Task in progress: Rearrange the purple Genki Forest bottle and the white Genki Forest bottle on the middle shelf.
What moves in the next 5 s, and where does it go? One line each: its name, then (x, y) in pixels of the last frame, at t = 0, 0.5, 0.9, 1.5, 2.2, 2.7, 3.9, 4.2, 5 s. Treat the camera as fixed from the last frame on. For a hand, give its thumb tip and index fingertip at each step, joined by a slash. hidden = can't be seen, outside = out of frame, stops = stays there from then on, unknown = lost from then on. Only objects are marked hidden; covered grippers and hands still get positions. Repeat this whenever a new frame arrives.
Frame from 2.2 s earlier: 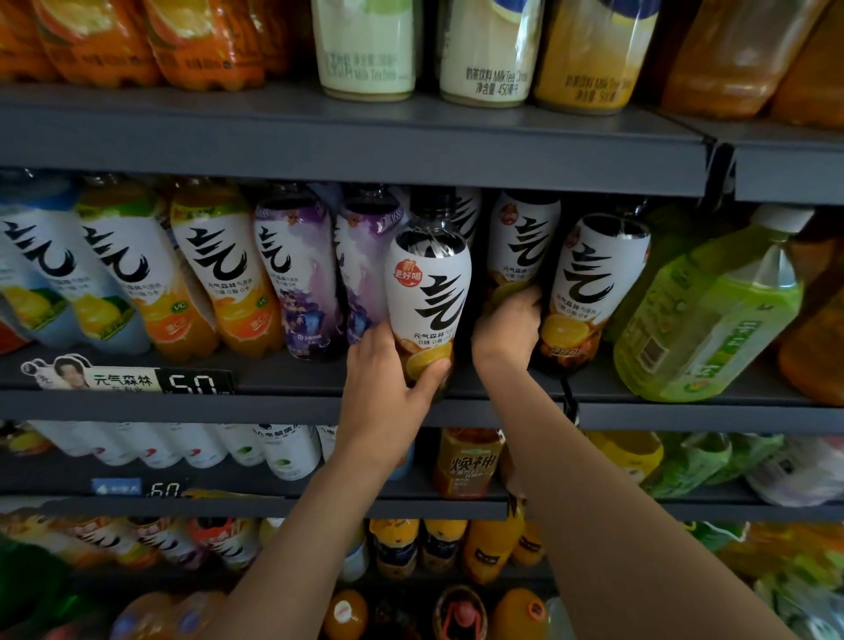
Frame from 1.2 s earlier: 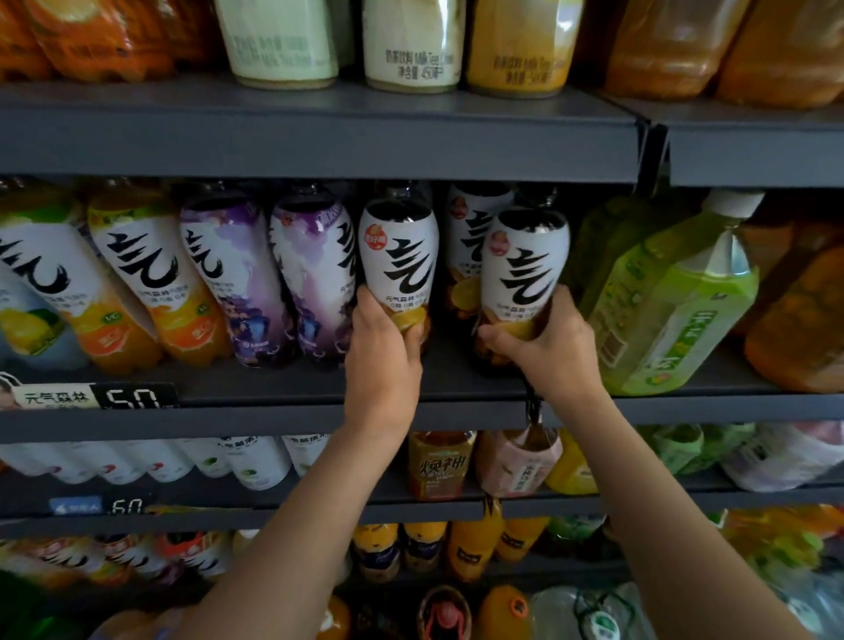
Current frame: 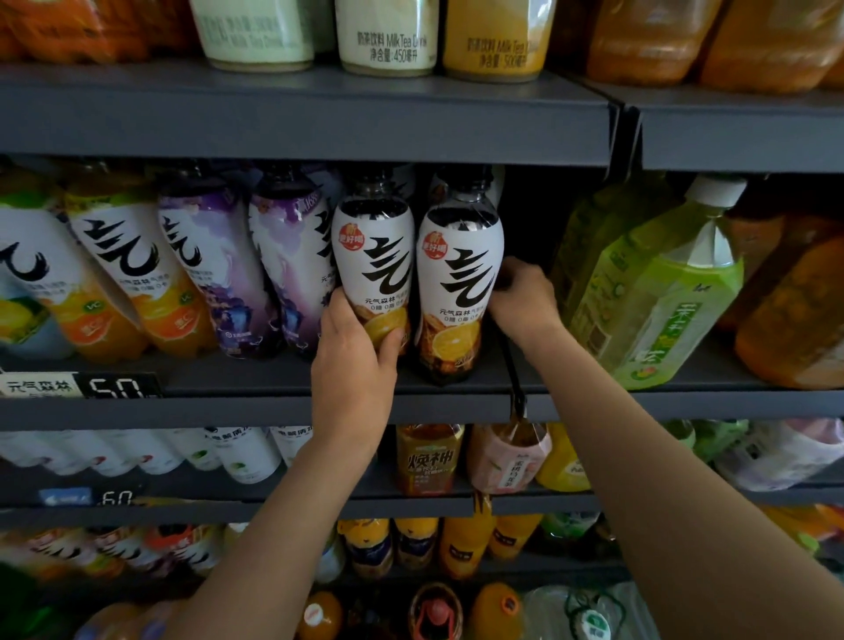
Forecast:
white Genki Forest cola bottle: (373, 261) (376, 262) (377, 261) (324, 298) (298, 290) (319, 289) (397, 260) (394, 261) (387, 263)
white Genki Forest cola bottle: (458, 277) (458, 277) (460, 276) (494, 271) (494, 271) (494, 271) (480, 268) (477, 268) (471, 268)
white Genki Forest cola bottle: (371, 211) (371, 211) (371, 211) (371, 211) (388, 219) (388, 228) hidden hidden hidden
left hand: (394, 323)/(347, 281) (394, 322)/(347, 278) (406, 316)/(352, 286) (360, 363)/(314, 313) (331, 355)/(292, 307) (354, 358)/(313, 308) (410, 322)/(372, 270) (410, 320)/(361, 276) (250, 311)/(196, 279)
right hand: (474, 279)/(483, 254) (484, 280)/(482, 267) (433, 323)/(456, 271) (472, 317)/(518, 283) (381, 262)/(407, 254) (385, 284)/(417, 260) (448, 333)/(486, 287) (442, 334)/(499, 292) (283, 313)/(341, 284)

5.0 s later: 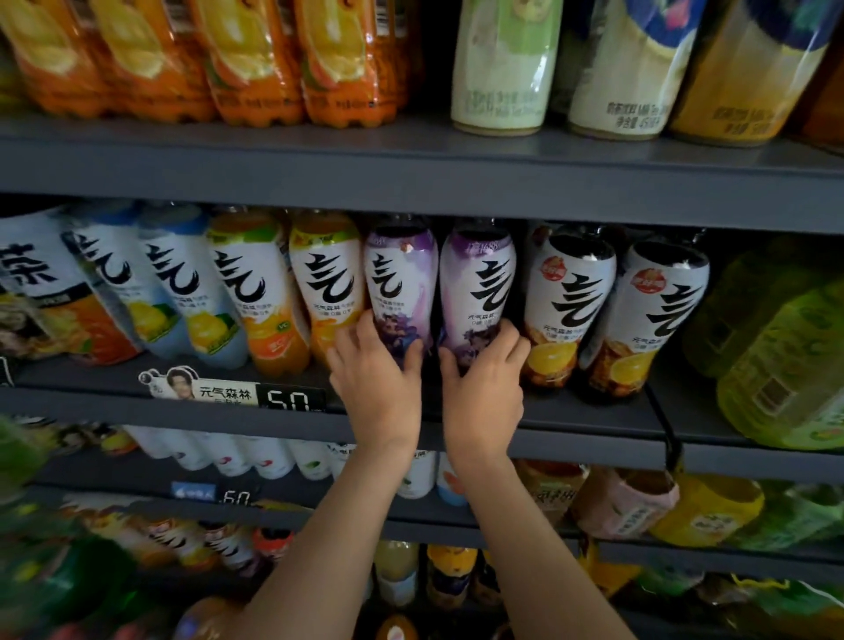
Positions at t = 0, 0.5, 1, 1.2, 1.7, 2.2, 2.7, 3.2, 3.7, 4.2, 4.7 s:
white Genki Forest cola bottle: (564, 303) (564, 303) (564, 303) (564, 303) (564, 303) (564, 303) (564, 303) (564, 303) (562, 307) (647, 317) (647, 317)
white Genki Forest cola bottle: (649, 314) (649, 314) (649, 314) (649, 314) (649, 314) (649, 314) (649, 314) (649, 314) (639, 317) (712, 326) (712, 326)
purple Genki Forest bottle: (401, 290) (405, 288) (408, 297) (408, 297) (408, 297) (410, 293) (400, 301) (410, 318) stops
purple Genki Forest bottle: (475, 294) (478, 292) (477, 300) (477, 298) (480, 299) (482, 316) stops
orange Genki Forest bottle: (330, 288) (330, 288) (330, 288) (334, 287) (334, 290) (336, 296) (328, 297) (343, 313) stops
left hand: (415, 339)/(367, 306) (420, 336)/(373, 311) (340, 344)/(301, 321) (365, 336)/(307, 310) (359, 340)/(304, 315) (352, 366)/(304, 340) (346, 367)/(312, 353) (484, 387)/(488, 360) (561, 410)/(553, 382) outside outside
right hand: (446, 343)/(498, 318) (443, 335)/(499, 325) (447, 355)/(502, 335) (437, 350)/(500, 323) (438, 354)/(499, 329) (375, 342)/(433, 328) (386, 349)/(436, 329) (577, 363)/(595, 370) (589, 377)/(637, 347) outside outside

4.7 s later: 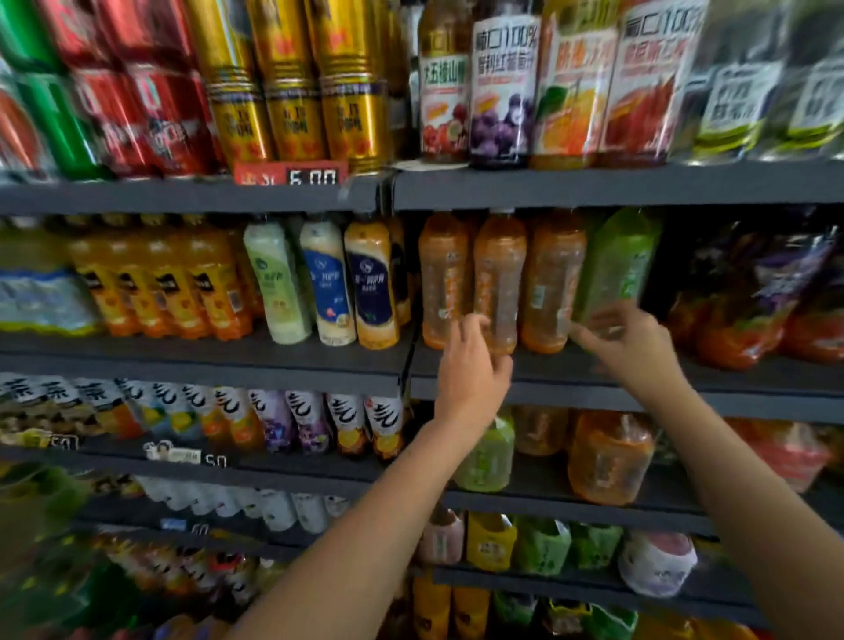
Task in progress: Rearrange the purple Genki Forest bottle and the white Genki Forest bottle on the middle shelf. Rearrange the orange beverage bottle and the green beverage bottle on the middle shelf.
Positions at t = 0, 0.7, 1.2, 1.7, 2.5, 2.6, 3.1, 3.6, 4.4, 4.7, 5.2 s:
orange tea bottle: (444, 277) (446, 278) (449, 282) (453, 282) (457, 260) stops
orange tea bottle: (498, 280) (504, 290) (513, 292) (507, 290) (505, 283) (505, 282) stops
orange tea bottle: (553, 280) (553, 280) (553, 280) (553, 280) (557, 282) (556, 283) (552, 301) (483, 304) stops
left hand: (502, 346)/(488, 316) (462, 305)/(425, 285) (461, 312)/(436, 291) (459, 315)/(440, 288) (505, 314)/(474, 286) (503, 314)/(474, 288) (560, 319)/(516, 289) (511, 314)/(484, 284) stops
right hand: (564, 324)/(586, 314) (478, 307)/(528, 296) (490, 322)/(534, 301) (496, 325)/(514, 312) (531, 303)/(573, 297) (530, 306)/(575, 298) (531, 336)/(562, 306) (555, 312)/(552, 304) (536, 274)/(544, 278) (535, 273)/(536, 279) (528, 275)/(543, 289)

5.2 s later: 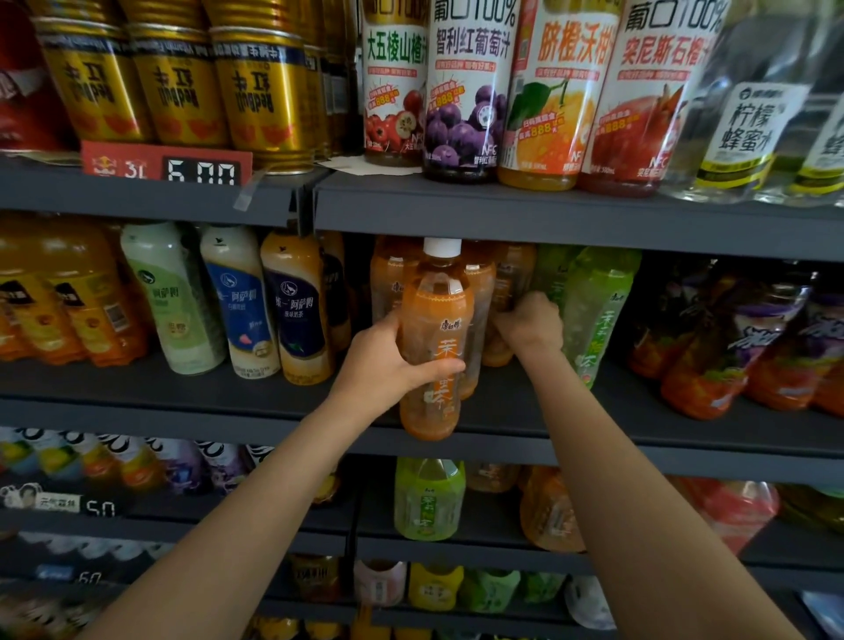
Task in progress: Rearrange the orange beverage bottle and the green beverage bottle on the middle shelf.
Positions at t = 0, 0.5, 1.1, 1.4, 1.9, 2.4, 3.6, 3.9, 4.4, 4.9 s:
orange tea bottle: (389, 290) (389, 290) (400, 309) (396, 309) (394, 309) (391, 308) (399, 314) stops
orange tea bottle: (435, 342) (544, 339) (523, 323) (519, 323) (517, 320) (510, 317) (645, 329) stops
orange tea bottle: (508, 303) (511, 270) hidden hidden hidden hidden hidden hidden hidden hidden
green tea bottle: (593, 314) (593, 314) (593, 314) (593, 314) (593, 314) (593, 314) (593, 314) (593, 314) (582, 323) (571, 321)
green tea bottle: (551, 277) (551, 277) (551, 277) (551, 277) (551, 277) (551, 277) (551, 277) (571, 303) (580, 311) (592, 318)
left hand: (462, 360)/(431, 312) (568, 344)/(513, 313) (423, 346)/(360, 311) (418, 349)/(365, 318) (414, 349)/(361, 315) (410, 350)/(358, 317) (562, 363)/(542, 336) (537, 353)/(533, 331) (563, 358)/(536, 325) (578, 384)/(535, 354)
right hand: (487, 303)/(502, 319) (541, 394)/(533, 345) (483, 357)/(540, 338) (488, 361)/(529, 346) (451, 363)/(546, 317) (447, 359)/(541, 319) (606, 337)/(611, 331) (580, 334)/(613, 316) (581, 343)/(617, 334) (589, 367)/(632, 361)

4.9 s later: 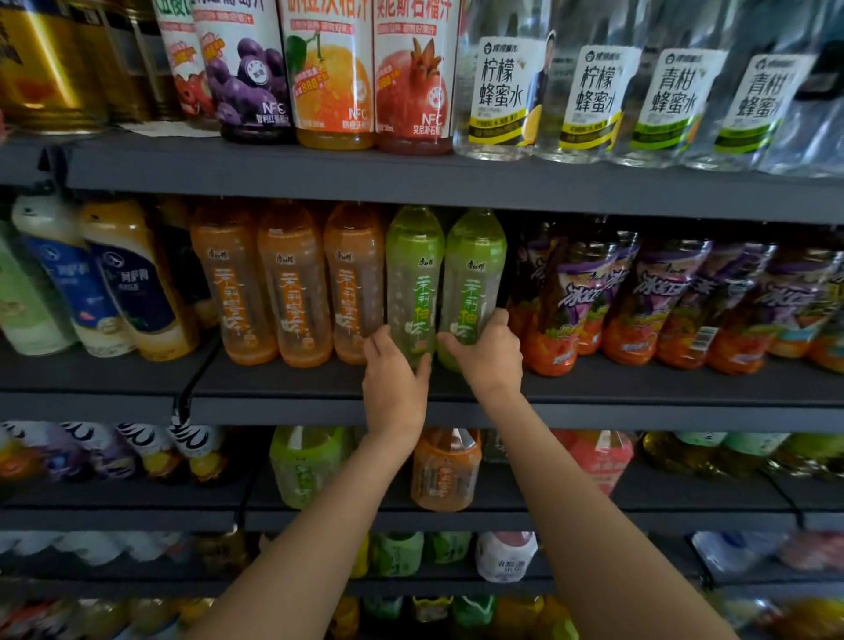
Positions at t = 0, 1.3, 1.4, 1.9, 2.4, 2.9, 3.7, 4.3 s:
green tea bottle: (414, 286) (414, 281) (415, 281) (416, 280) (416, 281) (416, 281) (494, 283) (497, 287)
green tea bottle: (471, 288) (506, 303) (507, 303) (514, 304) (470, 302) (373, 309) stops
green tea bottle: hidden hidden hidden hidden hidden (454, 257) (454, 257) (422, 252)
left hand: (425, 348)/(389, 321) (428, 329)/(384, 304) (430, 331)/(385, 306) (428, 332)/(384, 305) (468, 335)/(427, 296) (392, 317)/(364, 296) (381, 318)/(364, 287) (382, 318)/(364, 289)
right hand: (438, 331)/(483, 324) (469, 347)/(524, 332) (469, 347)/(525, 331) (476, 350)/(528, 333) (440, 347)/(486, 337) (441, 316)/(457, 298) (465, 308)/(521, 293) (397, 298)/(433, 282)

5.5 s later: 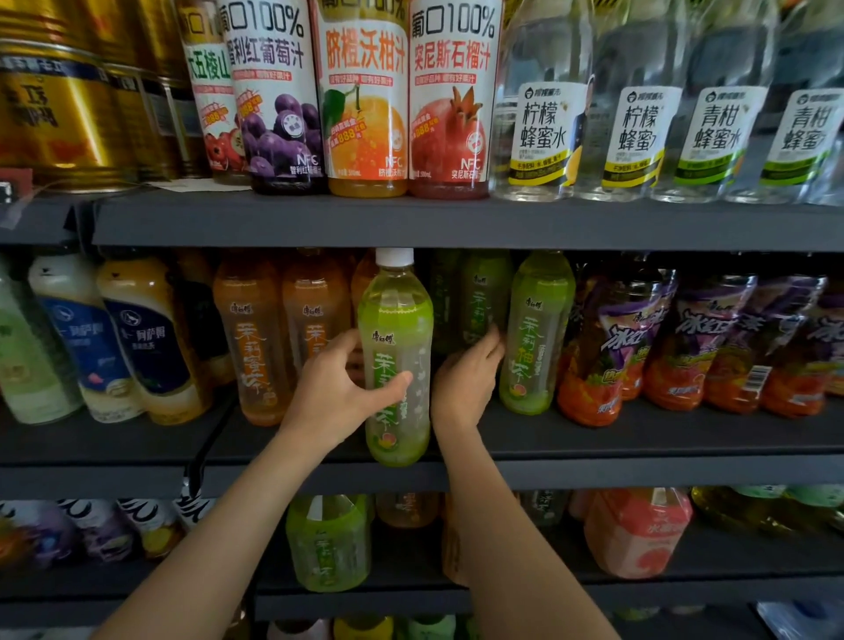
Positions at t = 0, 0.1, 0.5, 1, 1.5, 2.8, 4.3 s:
green tea bottle: (537, 333) (537, 333) (537, 333) (537, 333) (537, 333) (526, 332) (432, 360)
green tea bottle: (394, 359) (395, 358) (396, 358) (394, 359) (395, 357) (446, 343) (469, 325)
green tea bottle: (484, 306) (485, 304) (495, 310) (495, 310) (495, 310) (495, 310) (504, 306)
left hand: (409, 372)/(392, 338) (408, 371)/(392, 337) (408, 375)/(394, 339) (406, 376)/(391, 337) (411, 376)/(396, 335) (459, 343)/(435, 314) (476, 360)/(421, 321)
right hand: (464, 354)/(492, 322) (457, 349)/(459, 319) (451, 351)/(463, 329) (444, 331)/(463, 319) (431, 352)/(449, 335) (501, 363)/(545, 363) (491, 339)/(517, 331)

